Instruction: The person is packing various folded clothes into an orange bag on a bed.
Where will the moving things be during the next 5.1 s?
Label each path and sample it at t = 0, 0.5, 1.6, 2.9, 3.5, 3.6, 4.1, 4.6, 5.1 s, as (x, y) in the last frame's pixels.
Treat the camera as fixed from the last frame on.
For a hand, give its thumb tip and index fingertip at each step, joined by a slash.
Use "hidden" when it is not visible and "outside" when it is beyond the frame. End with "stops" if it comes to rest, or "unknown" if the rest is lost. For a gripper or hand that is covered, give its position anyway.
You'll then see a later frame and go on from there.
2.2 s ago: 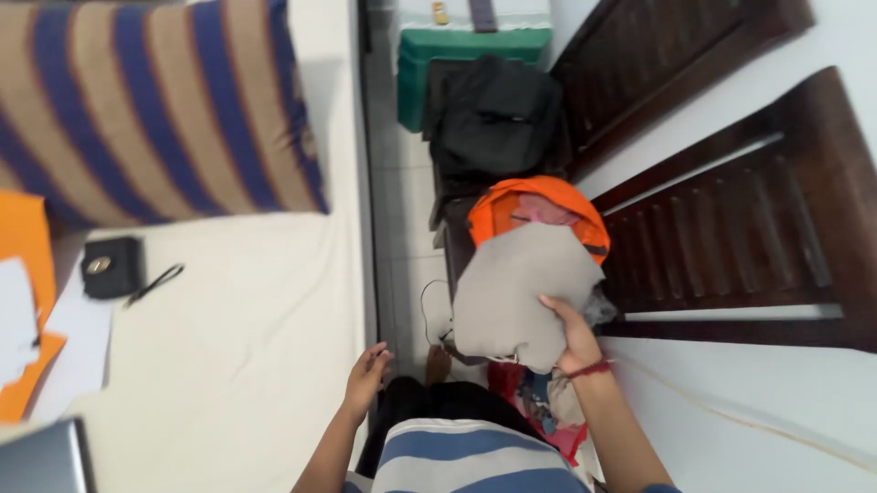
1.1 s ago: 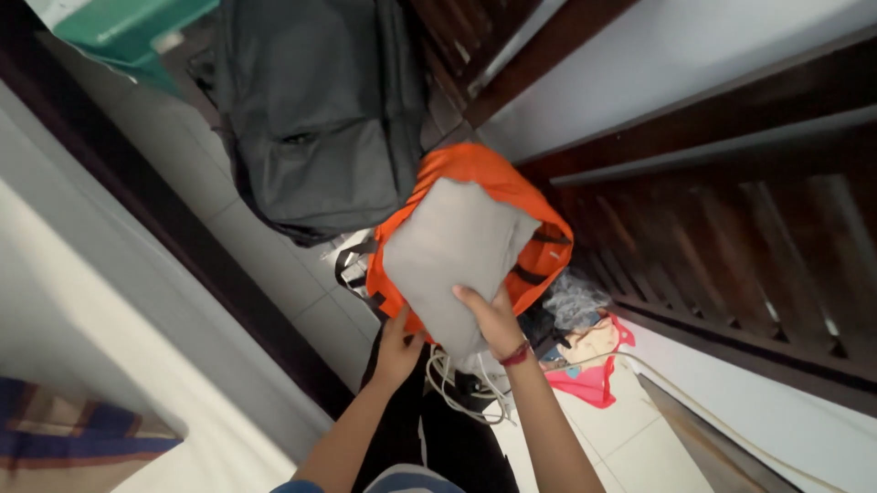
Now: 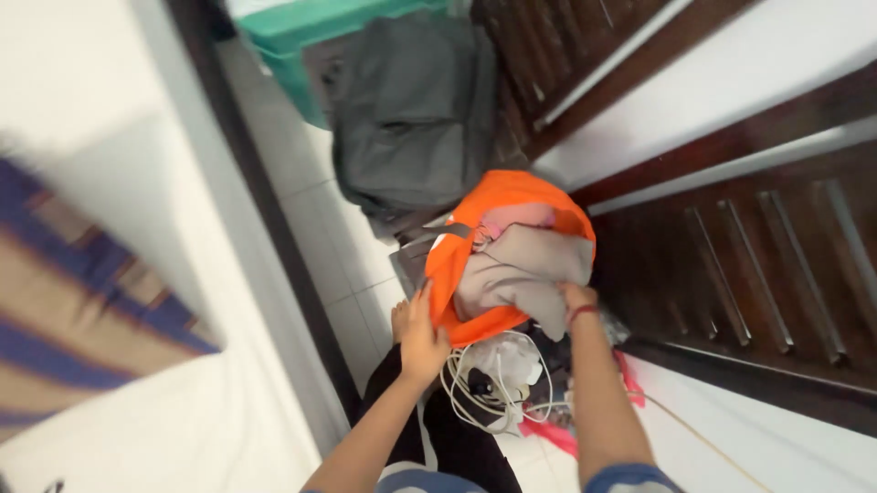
orange tote bag: (493, 246) outside outside outside outside outside outside outside outside
folded grey garment: (529, 274) (485, 330) outside outside outside stops
small folded pink clothes: (514, 219) (356, 356) outside outside outside outside outside outside outside
left hand: (440, 327)/(430, 281) outside outside outside outside outside outside outside outside
right hand: (550, 282)/(564, 285) (518, 312)/(537, 276) outside (199, 434)/(151, 422) outside outside outside outside outside

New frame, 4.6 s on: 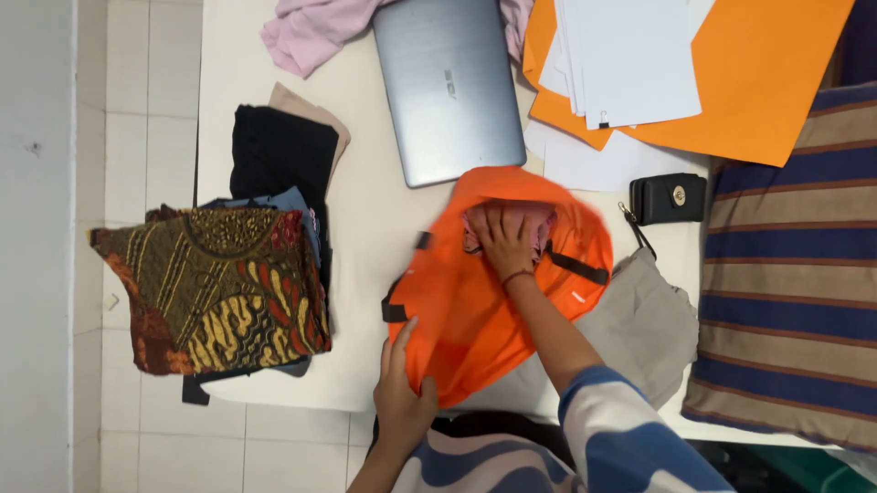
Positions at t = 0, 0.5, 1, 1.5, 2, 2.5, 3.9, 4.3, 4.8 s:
orange tote bag: (486, 290) (487, 290) (493, 275) (509, 280) (509, 280) (512, 286) (515, 258) (522, 277) (513, 279)
folded grey garment: (641, 329) (641, 329) (641, 329) (628, 326) (628, 329) (663, 326) (509, 312) (500, 326) (492, 286)
small folded pink clothes: (507, 229) (504, 233) (510, 215) (529, 234) stops
left hand: (421, 380)/(414, 321) (417, 391)/(413, 329) (424, 367)/(411, 326) (549, 407)/(566, 378) (578, 438)/(582, 409) (516, 405)/(523, 379) (459, 343)/(439, 320) (454, 381)/(425, 329) (452, 377)/(425, 326)
right hand: (485, 236)/(475, 213) (537, 211)/(520, 217) (532, 218)/(521, 226) (649, 350)/(684, 361) (638, 350)/(622, 354) (669, 358)/(656, 335) (533, 332)/(519, 303) (520, 358)/(498, 327) (480, 284)/(496, 239)

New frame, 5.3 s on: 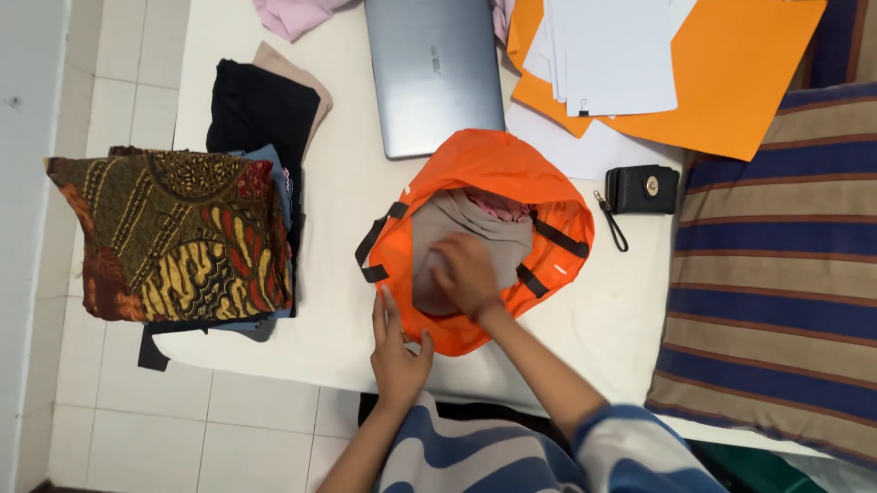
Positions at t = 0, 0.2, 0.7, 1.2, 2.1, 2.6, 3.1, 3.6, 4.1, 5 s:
orange tote bag: (480, 240) (477, 233) (475, 230) (488, 227) (542, 236) (542, 236) (542, 236) (542, 236) (469, 239) (479, 231)
folded grey garment: (466, 246) (467, 251) (456, 246) (452, 254) (453, 264) (453, 264) (453, 264) (453, 264) (453, 264) hidden
brown batik cloth: (178, 237) (178, 237) (178, 237) (178, 237) (200, 239) (135, 239) (183, 242) (290, 278) (511, 237) (474, 242)
left hand: (422, 334)/(383, 286) (445, 337)/(395, 284) (429, 342)/(396, 294) (411, 338)/(380, 290) (135, 297)/(98, 271) (156, 280)/(120, 250) (149, 281)/(125, 269) (187, 318)/(219, 305) (417, 305)/(396, 251) (424, 307)/(368, 278)
right hand: (434, 270)/(432, 249) (483, 290)/(518, 259) (465, 270)/(478, 272) (470, 287)/(500, 274) (226, 241)/(274, 229) (162, 308)/(151, 264) (190, 232)/(247, 221) (296, 305)/(338, 236) (538, 326)/(520, 264) (493, 275)/(525, 273)

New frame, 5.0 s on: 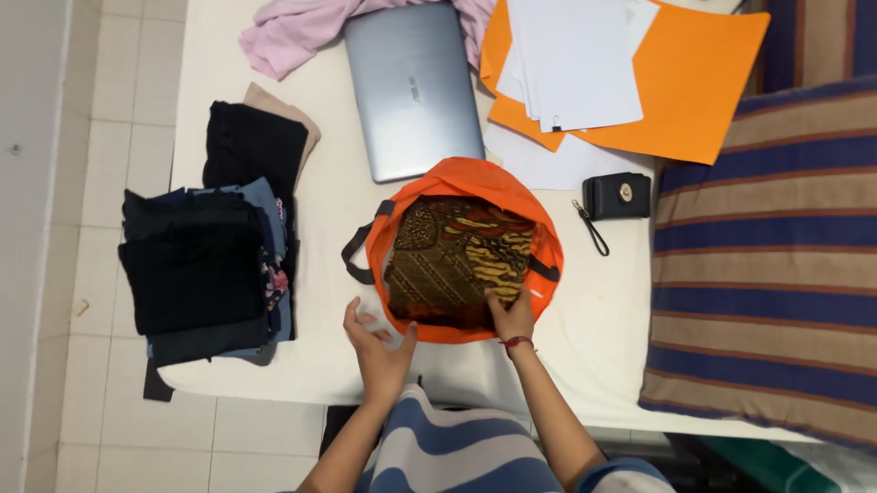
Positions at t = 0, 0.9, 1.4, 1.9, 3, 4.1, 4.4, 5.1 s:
orange tote bag: (463, 249) (472, 262) (471, 270) (443, 270) stops
brown batik cloth: (459, 260) (458, 266) (452, 273) (421, 284) stops
black and floral folded clothes bundle: (196, 278) (196, 278) (196, 278) (196, 278) (168, 289) (192, 279) (181, 278) (210, 295)
left hand: (411, 326)/(357, 301) (407, 355)/(374, 309) (402, 360)/(376, 315) (355, 365)/(357, 335) (154, 339)/(139, 317) (217, 316)/(179, 290) (218, 316)/(198, 284) (205, 323)/(209, 289)
right hand: (479, 290)/(510, 286) (428, 336)/(417, 280) (420, 346)/(424, 335) (407, 326)/(396, 305) (246, 298)/(275, 286) (193, 288)/(237, 267) (154, 290)/(223, 262) (221, 276)/(274, 262)

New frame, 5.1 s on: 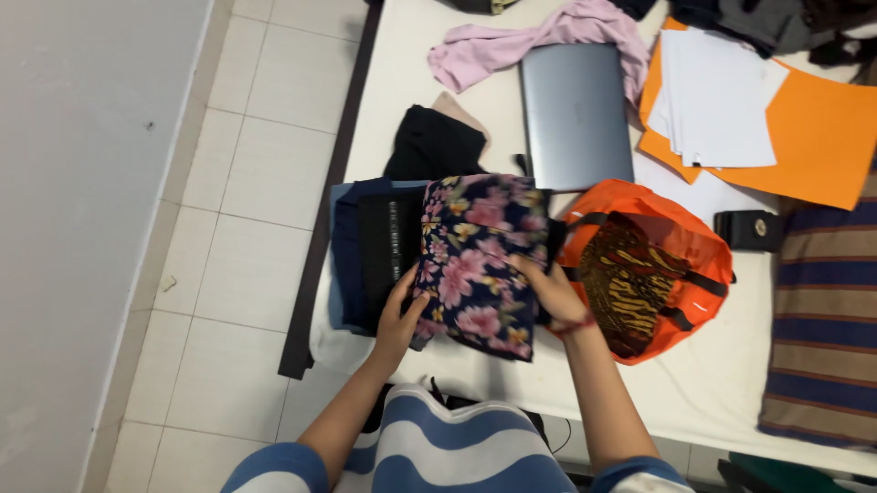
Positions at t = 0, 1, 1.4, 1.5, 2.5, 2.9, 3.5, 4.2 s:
orange tote bag: (641, 270) (641, 270) (612, 268) (611, 269) (643, 269) (637, 272) (628, 270) (626, 274)
black and floral folded clothes bundle: (480, 263) (770, 285) (750, 262) (739, 271) (584, 283) (597, 291) (608, 289) (589, 286)
left hand: (428, 292)/(421, 264) (617, 321)/(598, 278) (601, 331)/(584, 280) (595, 333)/(584, 280) (575, 331)/(571, 273) (621, 359)/(635, 337) (588, 352)/(586, 350) (580, 355)/(582, 353)
right hand: (496, 247)/(505, 244) (810, 288)/(802, 274) (798, 256)/(781, 245) (782, 265)/(767, 256) (572, 338)/(569, 295) (591, 385)/(593, 373) (657, 304)/(657, 291) (623, 289)/(648, 279)

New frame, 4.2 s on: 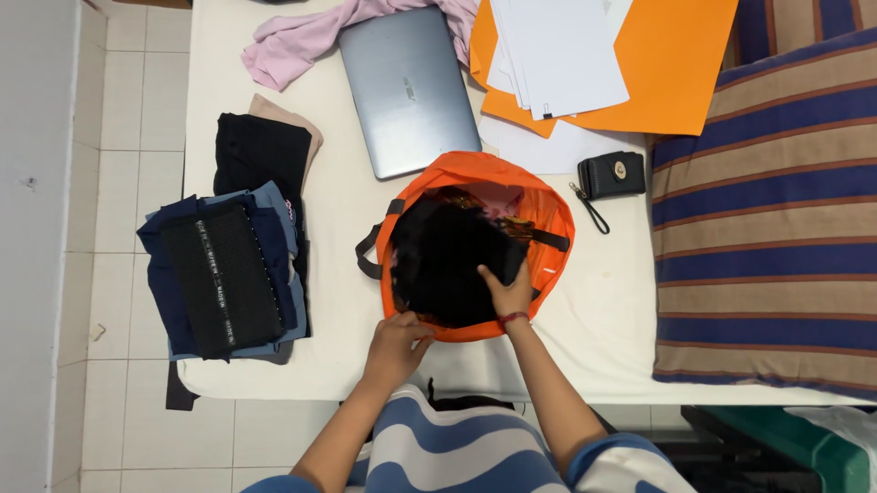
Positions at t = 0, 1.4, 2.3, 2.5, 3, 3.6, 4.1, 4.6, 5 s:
black and floral folded clothes bundle: (452, 264) (455, 271) (430, 271) stops
blue, navy and black folded clothes bundle: (222, 271) (222, 271) (231, 279) (236, 279) (231, 273) (221, 274) (149, 245) (194, 253) (450, 265)
left hand: (431, 340)/(433, 337) (309, 367)/(319, 358) (193, 320)/(173, 303) (197, 308)/(170, 293) (216, 297)/(179, 288) (183, 290)/(163, 280) (178, 306)/(142, 267) (172, 356)/(176, 299) (332, 330)/(340, 282)
right hand: (477, 262)/(510, 246) (406, 294)/(406, 259) (269, 293)/(287, 271) (271, 286)/(310, 260) (252, 287)/(286, 255) (251, 280)/(283, 253) (120, 271)/(206, 229) (186, 312)/(221, 245) (441, 315)/(451, 286)

